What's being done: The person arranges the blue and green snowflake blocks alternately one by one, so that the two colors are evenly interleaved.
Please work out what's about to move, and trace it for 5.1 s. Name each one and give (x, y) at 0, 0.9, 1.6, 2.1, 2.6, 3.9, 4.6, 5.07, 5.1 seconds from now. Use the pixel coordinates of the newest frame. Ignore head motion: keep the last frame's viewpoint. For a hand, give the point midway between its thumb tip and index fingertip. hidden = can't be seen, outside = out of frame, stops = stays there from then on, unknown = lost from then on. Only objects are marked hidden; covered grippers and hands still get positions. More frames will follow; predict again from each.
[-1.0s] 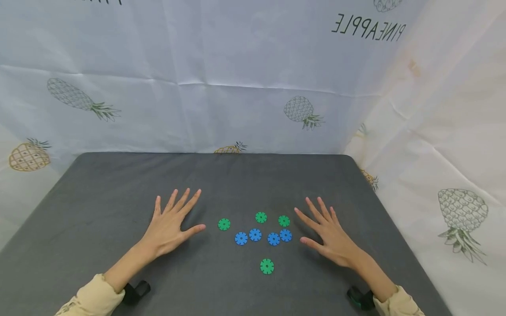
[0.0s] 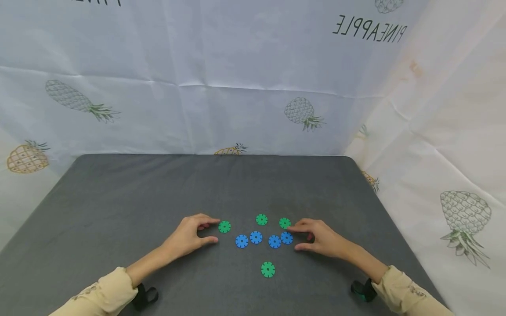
green snowflake block: (225, 226) (225, 226) (225, 226) (225, 227) (224, 227) (217, 224) (217, 218) (215, 212) (215, 212)
left hand: (218, 234) (219, 232) (221, 230) (222, 231) (225, 231) (216, 227) (215, 221) (212, 215) (212, 215)

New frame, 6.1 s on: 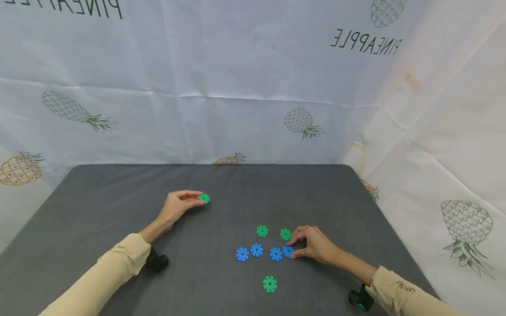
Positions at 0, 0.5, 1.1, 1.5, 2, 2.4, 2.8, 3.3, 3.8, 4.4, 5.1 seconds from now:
blue snowflake block: (289, 252) (289, 252) (289, 252) (289, 252) (289, 252) (289, 252) (289, 252) (289, 252) (291, 245) (282, 224) (259, 204)
right hand: (289, 256) (289, 256) (289, 256) (289, 256) (289, 256) (289, 256) (289, 255) (290, 255) (293, 248) (284, 229) (260, 209)

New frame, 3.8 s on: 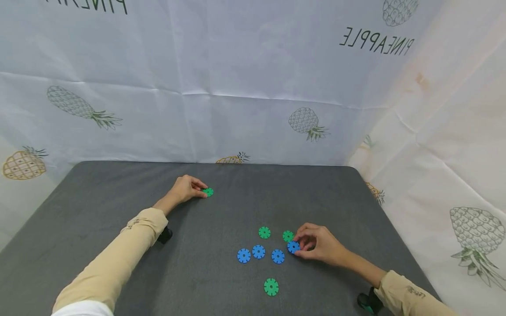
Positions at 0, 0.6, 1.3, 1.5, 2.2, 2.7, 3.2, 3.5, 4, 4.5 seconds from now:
blue snowflake block: (293, 248) (284, 226) (262, 205) (256, 201) (236, 190) (225, 189) (221, 191) stops
right hand: (295, 251) (286, 232) (263, 210) (256, 205) (237, 194) (224, 191) (220, 193) stops

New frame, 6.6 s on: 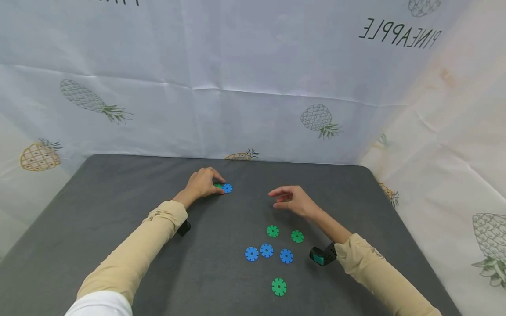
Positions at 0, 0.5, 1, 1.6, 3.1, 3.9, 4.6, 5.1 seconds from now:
green snowflake block: (279, 287) (279, 287) (279, 287) (279, 287) (278, 286) (275, 249) (271, 219) (266, 207)
right hand: (272, 203) (282, 251) (285, 288) (281, 290) (277, 294) (275, 255) (271, 224) (265, 210)

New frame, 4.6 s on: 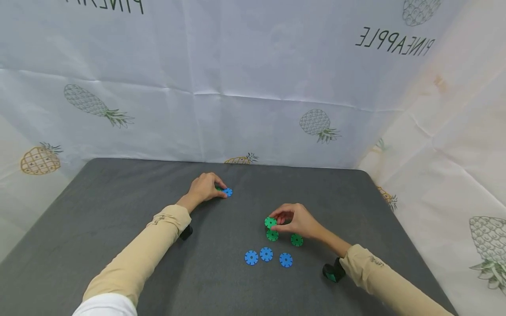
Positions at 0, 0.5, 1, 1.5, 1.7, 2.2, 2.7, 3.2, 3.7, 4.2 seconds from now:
green snowflake block: (270, 223) (266, 211) (254, 201) (244, 194) (242, 193) (238, 193) stops
right hand: (271, 227) (265, 214) (254, 204) (243, 196) (240, 195) (236, 194) (236, 194) (236, 194) (236, 193) (250, 189)

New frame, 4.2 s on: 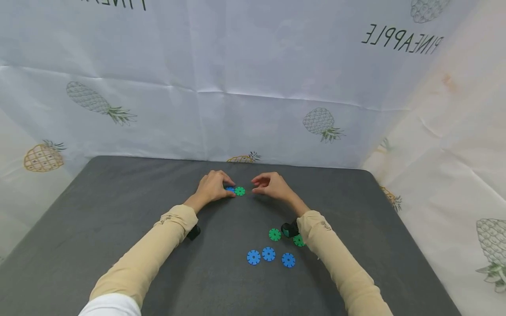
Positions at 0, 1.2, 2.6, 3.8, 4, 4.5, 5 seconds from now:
blue snowflake block: (289, 260) (289, 260) (288, 260) (284, 223) (279, 216) (270, 203) (264, 192)
right hand: (252, 188) (287, 247) (288, 265) (286, 228) (280, 221) (270, 207) (264, 195)

